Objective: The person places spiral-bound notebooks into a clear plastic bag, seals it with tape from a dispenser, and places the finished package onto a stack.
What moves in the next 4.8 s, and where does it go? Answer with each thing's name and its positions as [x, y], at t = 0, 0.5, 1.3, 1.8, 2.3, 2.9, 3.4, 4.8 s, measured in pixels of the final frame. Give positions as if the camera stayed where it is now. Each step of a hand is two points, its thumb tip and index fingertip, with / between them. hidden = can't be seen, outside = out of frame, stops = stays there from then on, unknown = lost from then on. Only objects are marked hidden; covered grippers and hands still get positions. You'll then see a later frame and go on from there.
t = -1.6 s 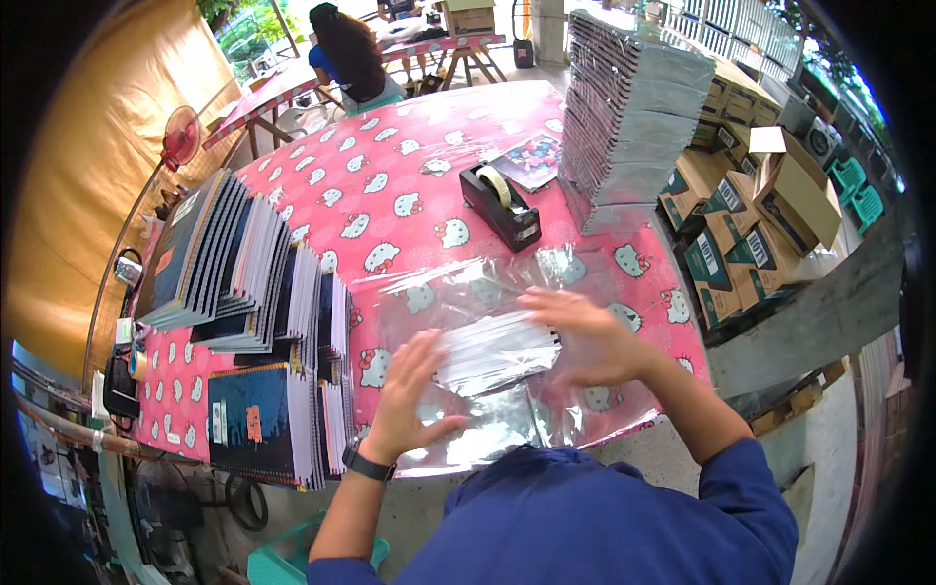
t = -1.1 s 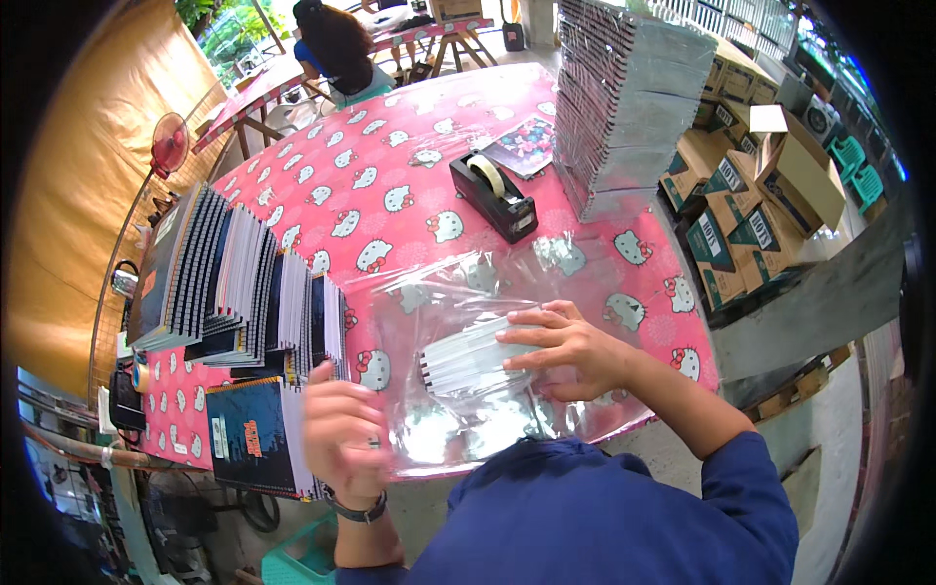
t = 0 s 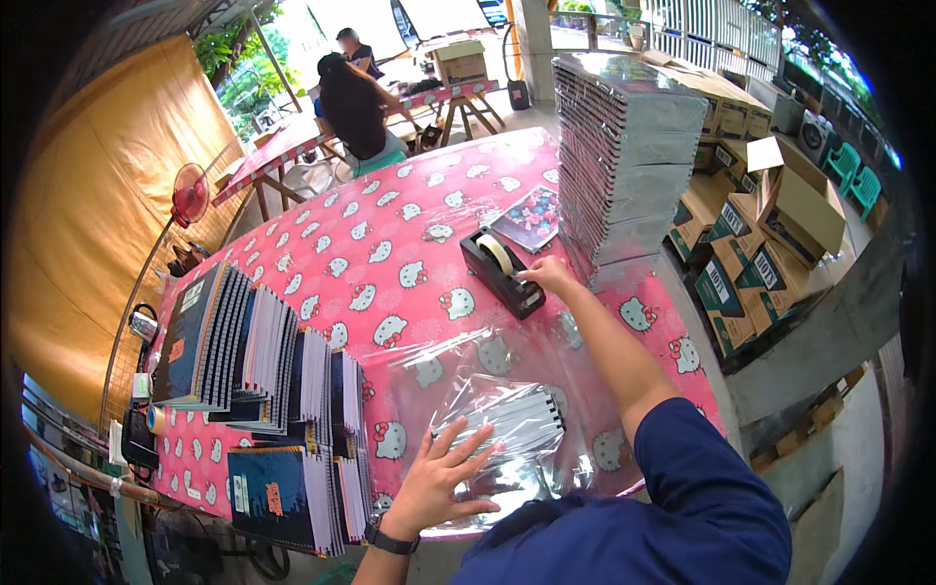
left hand: [497, 508]/[501, 446] [498, 502]/[503, 444] [491, 452]/[494, 432] [466, 439]/[458, 401] [469, 432]/[455, 376] [473, 433]/[458, 382] [477, 424]/[468, 373] [551, 467]/[528, 415]
right hand: [520, 271]/[531, 274] [518, 332]/[521, 335] [521, 461]/[520, 446] [514, 358]/[499, 319] [516, 397]/[514, 377] [492, 375]/[489, 357] [519, 424]/[501, 382] [488, 341]/[489, 345]

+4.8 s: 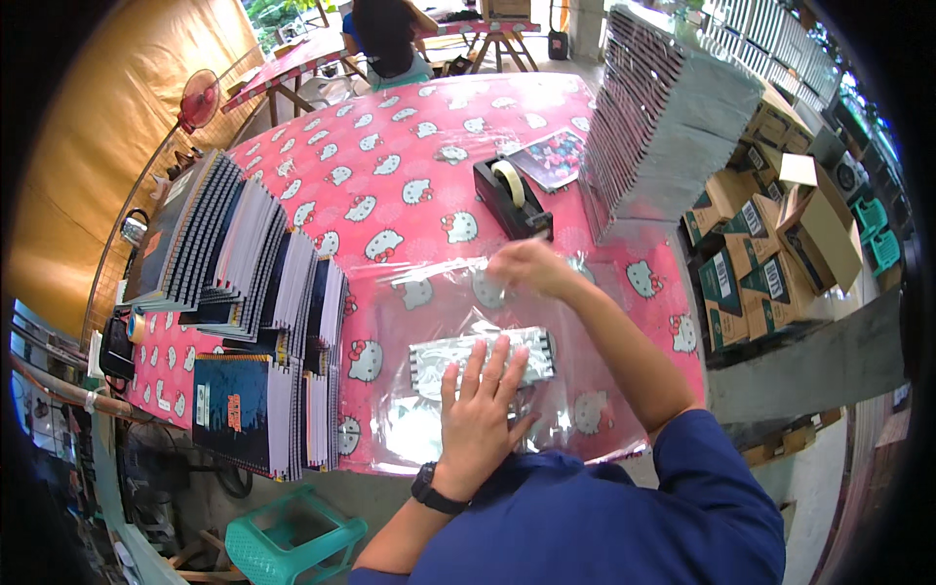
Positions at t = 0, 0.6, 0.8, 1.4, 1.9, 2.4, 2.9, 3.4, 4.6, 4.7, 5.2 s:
plastic-wrapped bundle of spiral notebooks: [481, 364] [484, 364] [484, 363] [492, 354] [521, 332] [520, 375] [520, 375] [489, 378] [486, 370] [478, 373] [479, 375]
left hand: [534, 415]/[521, 353] [528, 422]/[528, 349] [528, 426]/[531, 350] [513, 386]/[505, 304] [407, 393]/[420, 316] [447, 391]/[394, 302] [389, 362]/[398, 299] [510, 328]/[488, 292] [462, 409]/[466, 372] [446, 413]/[437, 398] [470, 439]/[468, 371]
right hand: [491, 266]/[490, 272] [548, 231]/[547, 235] [495, 254]/[499, 263] [533, 292]/[539, 285] [577, 333]/[558, 302] [620, 342]/[623, 273] [556, 367]/[586, 293] [550, 372]/[559, 335] [539, 393]/[535, 347] [523, 403]/[506, 371] [537, 426]/[483, 394]

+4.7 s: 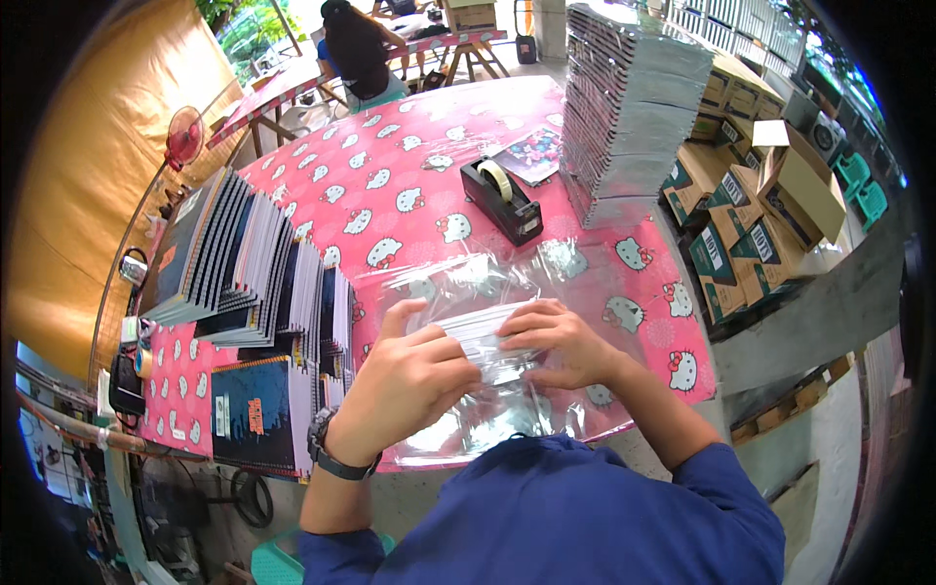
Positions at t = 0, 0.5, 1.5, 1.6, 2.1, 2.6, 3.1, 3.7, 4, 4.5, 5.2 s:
plastic-wrapped bundle of spiral notebooks: [486, 347] [487, 354] [500, 349] [486, 350] [495, 349] [494, 353] [493, 351] [499, 351] [496, 351] [511, 355] [494, 357]
left hand: [460, 388]/[450, 375] [486, 419]/[475, 353] [494, 425]/[493, 369] [491, 424]/[489, 367] [493, 429]/[496, 363] [478, 388]/[480, 352] [474, 333]/[474, 305] [485, 342]/[489, 314] [476, 327]/[486, 321] [489, 320]/[502, 306] [461, 349]/[460, 309]
right hand: [531, 376]/[511, 346] [549, 398]/[492, 372] [518, 202]/[529, 207] [520, 207]/[529, 211] [485, 283]/[503, 290] [547, 364]/[548, 335] [484, 262]/[480, 252] [480, 283]/[490, 274] [479, 282]/[479, 263] [433, 274]/[430, 259] [502, 332]/[499, 314]

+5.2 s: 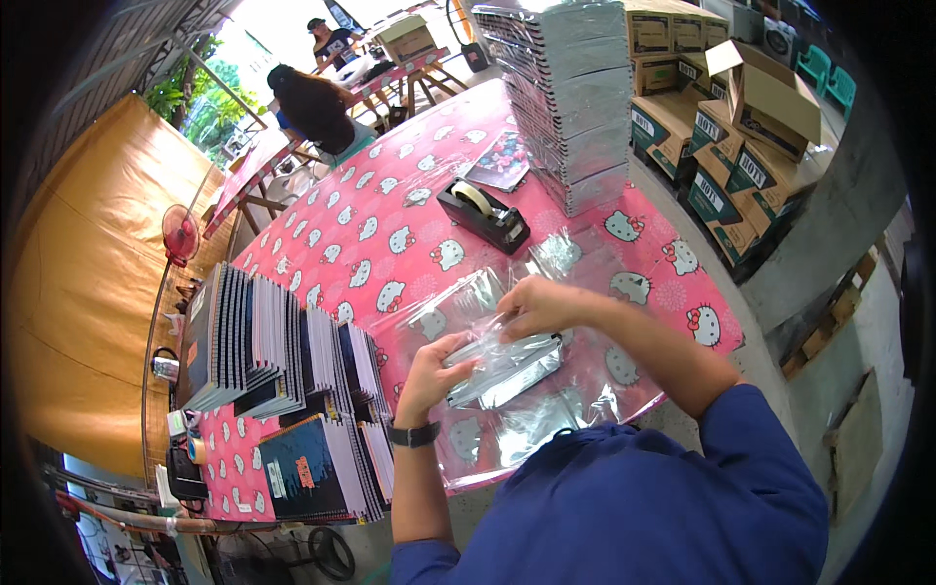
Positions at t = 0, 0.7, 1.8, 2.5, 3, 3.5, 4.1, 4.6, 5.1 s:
plastic-wrapped bundle of spiral notebooks: [506, 366] [509, 380] [502, 368] [513, 367] [516, 363] [511, 366] [597, 342] [638, 233] [643, 226]
left hand: [476, 366]/[467, 329] [492, 378]/[487, 368] [522, 423]/[508, 419] [521, 415]/[474, 407] [523, 412]/[475, 405] [517, 408]/[473, 402] [562, 379]/[587, 352] [568, 355]/[557, 326] [476, 423]/[448, 401]
right hand: [508, 341]/[502, 324] [527, 364]/[522, 360] [533, 418]/[541, 401] [501, 204]/[513, 206] [524, 264]/[532, 267] [518, 363]/[522, 328] [665, 308]/[635, 318] [670, 236]/[669, 222] [602, 341]/[595, 315]

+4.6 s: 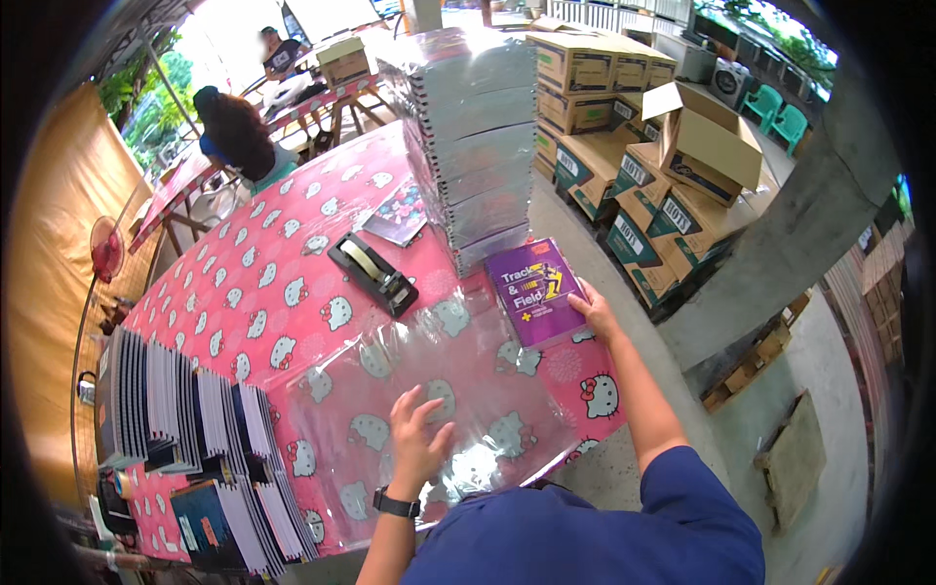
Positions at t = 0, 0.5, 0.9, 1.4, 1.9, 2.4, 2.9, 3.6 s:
bundle of spiral notebooks with dark blue cover: [212, 529] [212, 529] [212, 529] [234, 542] [284, 523] [385, 447] [346, 457] [391, 428]
clear plastic wrapping sheet: [427, 409] [412, 423] [362, 450] [383, 423] [383, 423] [383, 423] [400, 429] [416, 422]
left hand: [446, 430]/[434, 402] [368, 483]/[339, 461] [292, 543]/[263, 523] outside/[229, 569] [308, 570]/[273, 536] [386, 473]/[347, 442] [324, 459]/[334, 458] [371, 428]/[371, 422]
right hand: [569, 298]/[572, 281] [488, 411]/[479, 385] [401, 443]/[392, 414] [253, 526]/[262, 489] [334, 543]/[307, 488] [421, 460]/[405, 406] [448, 438]/[443, 402] [483, 365]/[488, 355]

